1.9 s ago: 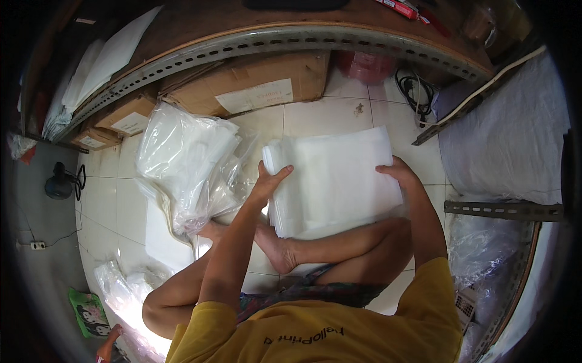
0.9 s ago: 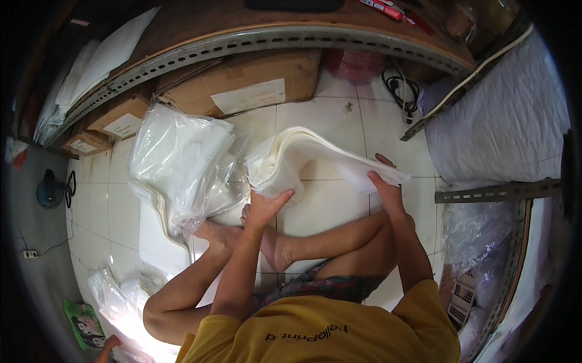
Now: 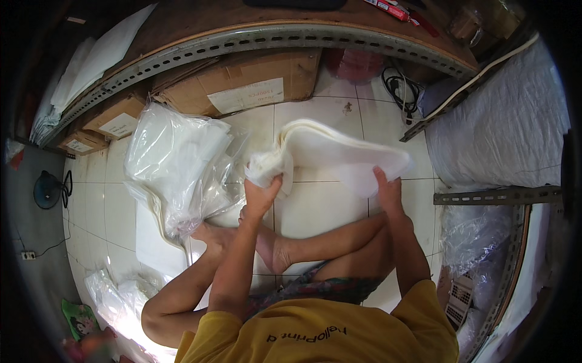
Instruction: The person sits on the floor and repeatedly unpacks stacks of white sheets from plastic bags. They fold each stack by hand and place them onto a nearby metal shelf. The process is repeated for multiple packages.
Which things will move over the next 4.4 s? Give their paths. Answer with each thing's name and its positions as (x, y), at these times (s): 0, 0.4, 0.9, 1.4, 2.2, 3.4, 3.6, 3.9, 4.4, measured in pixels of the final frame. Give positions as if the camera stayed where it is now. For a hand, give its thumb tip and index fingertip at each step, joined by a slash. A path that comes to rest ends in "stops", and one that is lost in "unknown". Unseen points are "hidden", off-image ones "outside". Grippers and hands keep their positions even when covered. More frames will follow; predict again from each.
stack of white sheets: (318, 152) (328, 182) (310, 182) (296, 185) (295, 164) (288, 158) (311, 159) (328, 163) (265, 150)
left hand: (281, 176)/(259, 154) (285, 171)/(267, 162) (288, 174)/(267, 165) (288, 177)/(273, 169) (309, 189)/(270, 156) (300, 182)/(271, 149) (298, 180)/(271, 150) (305, 172)/(291, 155) (219, 151)/(221, 129)
right hand: (378, 166)/(379, 162) (373, 163)/(371, 161) (335, 174)/(350, 159) (311, 176)/(323, 165) (305, 174)/(316, 119) (285, 166)/(298, 108) (331, 175)/(366, 122) (308, 206)/(335, 185) (353, 149)/(355, 138)

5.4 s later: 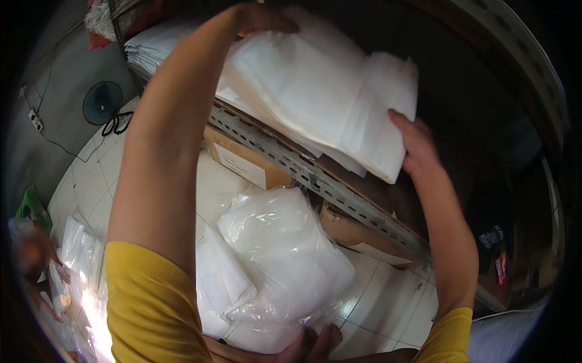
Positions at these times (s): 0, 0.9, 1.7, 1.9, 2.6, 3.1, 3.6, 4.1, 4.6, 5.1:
stack of white sheets: (320, 95) (314, 108) (331, 121) (350, 116) (325, 117) stops
stack of white sheets: (218, 280) (218, 280) (218, 280) (218, 280) (212, 284) (212, 279) (181, 301) (203, 321) (211, 282) (249, 321)
left hand: (298, 37)/(295, 32) (295, 95)/(290, 81) (284, 97)/(283, 72) (212, 189)/(204, 167) (191, 298)/(176, 296) (195, 294)/(196, 292) (179, 303)/(183, 289) (177, 317)/(186, 309) (160, 355)/(168, 340) (195, 341)/(200, 322)
right hand: (391, 113)/(389, 115) (349, 107)/(356, 88) (373, 153)/(379, 130) (382, 149)/(388, 129) (243, 276)/(251, 245) (243, 275)/(253, 247) (212, 334)/(198, 300) (236, 317)/(226, 309) (217, 265)/(219, 251) (249, 286)/(252, 282)

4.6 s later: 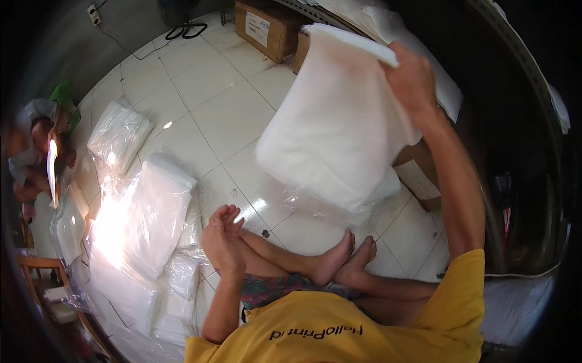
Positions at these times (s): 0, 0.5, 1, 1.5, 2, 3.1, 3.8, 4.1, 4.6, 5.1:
stack of white sheets: (336, 123) (337, 184) (351, 178) (430, 177) (439, 243) (422, 244) (407, 272) (406, 274) (404, 272) (402, 270)
left hand: (216, 222)/(227, 209) (258, 213)/(261, 200) (266, 210)/(274, 189) (331, 180)/(364, 178) (387, 241)/(384, 228) (398, 236)/(397, 216) (391, 263)/(385, 242) (391, 269)/(392, 248) (394, 267)/(388, 243) (386, 266)/(387, 238)
right hand: (359, 102)/(362, 93) (356, 141)/(359, 139) (384, 131)/(389, 121) (522, 129)/(515, 133) (494, 240)/(487, 247) (429, 278)/(427, 278) (401, 261)/(410, 260) (394, 257)/(407, 257) (396, 261)/(411, 261) (392, 266)/(405, 265)

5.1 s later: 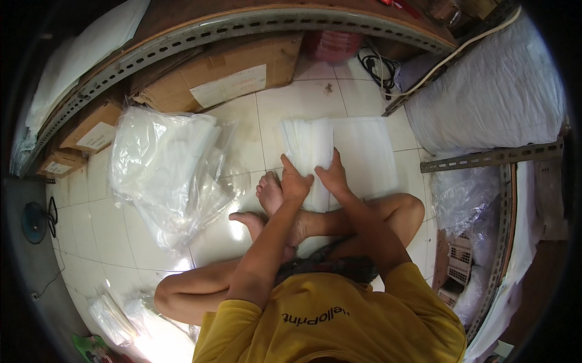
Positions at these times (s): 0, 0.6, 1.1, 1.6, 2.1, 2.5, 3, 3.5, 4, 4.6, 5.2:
stack of white sheets: (335, 159) (334, 157) (335, 157) (337, 157) (345, 157) (266, 237) (302, 214) (272, 191) (246, 225) (242, 227) (241, 223)
left hand: (312, 175)/(281, 155) (314, 178)/(287, 162) (315, 181)/(299, 161) (321, 186)/(311, 171) (317, 207)/(316, 186) (227, 214)/(215, 193) (166, 277)/(166, 243) (303, 241)/(288, 188) (213, 271)/(227, 247) (234, 269)/(224, 259) (238, 266)/(218, 258)
right hand: (319, 167)/(334, 148) (317, 165)/(323, 150) (314, 161)/(320, 152) (303, 164)/(316, 155) (342, 170)/(346, 148) (344, 194)/(330, 156) (346, 194)/(324, 152) (332, 205)/(302, 151) (253, 288)/(236, 236) (250, 287)/(216, 252) (249, 286)/(216, 253)

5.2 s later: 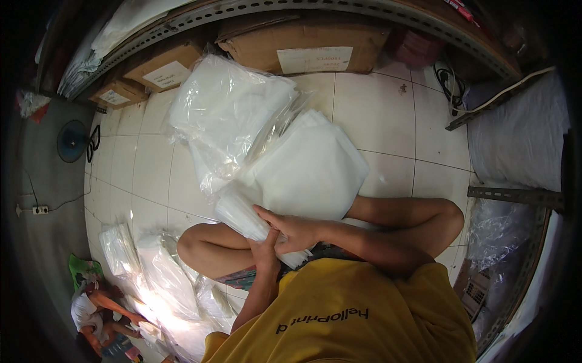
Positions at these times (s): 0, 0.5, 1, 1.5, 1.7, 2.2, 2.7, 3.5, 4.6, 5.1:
stack of white sheets: (293, 186) (287, 197) (290, 198) (291, 200) (291, 200) (296, 195) (372, 146) (390, 109) (404, 129) (435, 103)
left hand: (275, 226)/(257, 215) (268, 239)/(257, 225) (262, 242)/(258, 230) unknown
right hand: (280, 248)/(258, 207) (314, 146)/(318, 132) (319, 142)/(316, 128) (331, 145)/(337, 140) (331, 143)/(328, 144) (342, 159)/(335, 150) (418, 147)/(415, 143) (427, 153)/(430, 147) (430, 160)/(434, 156) (510, 122)/(506, 109)

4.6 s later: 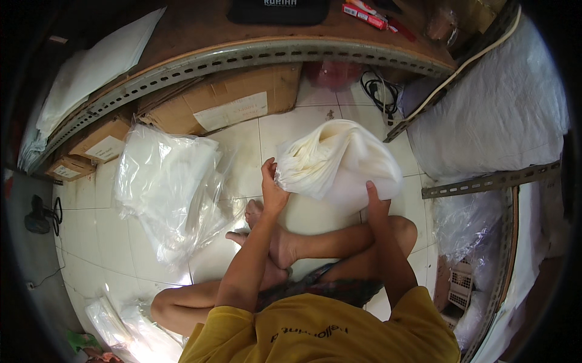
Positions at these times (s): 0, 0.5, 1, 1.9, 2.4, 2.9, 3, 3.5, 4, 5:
stack of white sheets: (336, 159) (347, 143) (280, 31) (58, 101) (112, 61) (113, 60) (92, 77) stops
plastic bag of white sheets: (170, 186) (170, 186) (170, 186) (170, 186) (170, 186) (170, 186) (170, 186) (165, 186) (167, 191) (241, 223)
left hand: (295, 176)/(274, 159) (312, 190)/(310, 173) (278, 214)/(279, 174) (49, 122)/(52, 111) (74, 73)/(71, 73) (72, 131)/(61, 127) (100, 181)/(88, 177) (199, 219)/(187, 204) (208, 224)/(211, 217) (306, 211)/(297, 207)
right hand: (370, 182)/(374, 175) (435, 152)/(429, 137) unknown

